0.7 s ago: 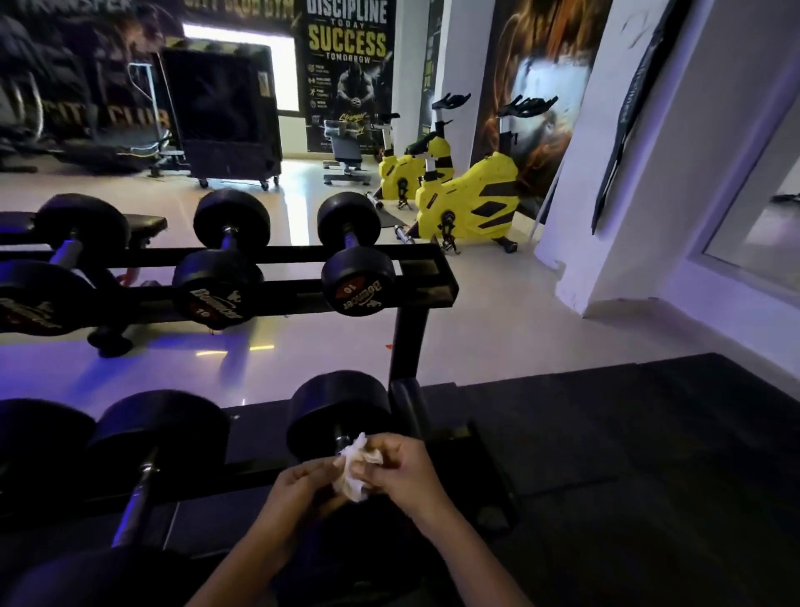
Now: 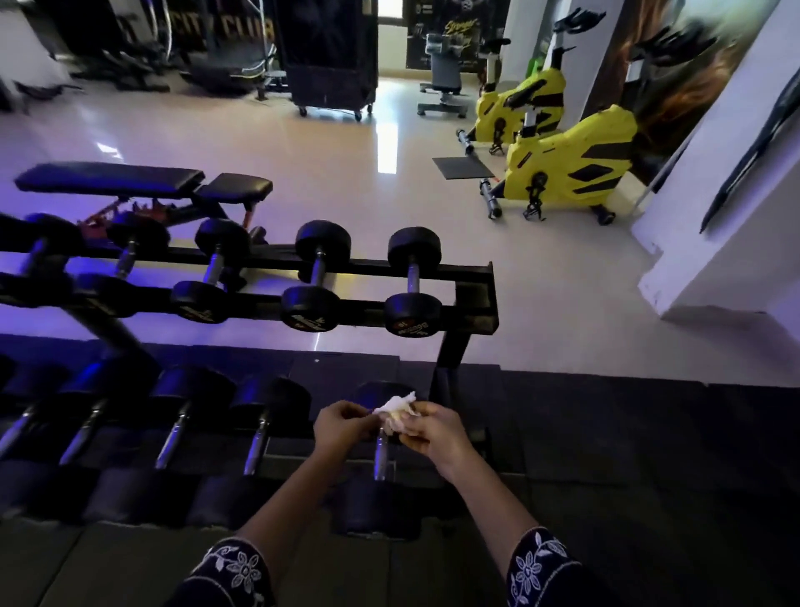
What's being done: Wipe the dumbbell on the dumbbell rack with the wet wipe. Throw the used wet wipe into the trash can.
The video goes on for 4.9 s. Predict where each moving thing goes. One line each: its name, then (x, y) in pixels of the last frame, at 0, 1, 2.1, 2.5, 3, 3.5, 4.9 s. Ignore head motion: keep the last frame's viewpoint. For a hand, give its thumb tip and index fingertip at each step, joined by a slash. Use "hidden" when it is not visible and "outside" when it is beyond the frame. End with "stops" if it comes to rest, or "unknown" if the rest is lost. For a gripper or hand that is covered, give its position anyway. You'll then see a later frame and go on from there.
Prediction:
crumpled white wet wipe: (396, 412) (156, 486) outside outside outside outside outside
left hand: (380, 420)/(372, 419) (145, 480)/(152, 469) outside outside outside outside outside
right hand: (399, 419)/(396, 407) (170, 476)/(157, 467) outside outside outside outside outside

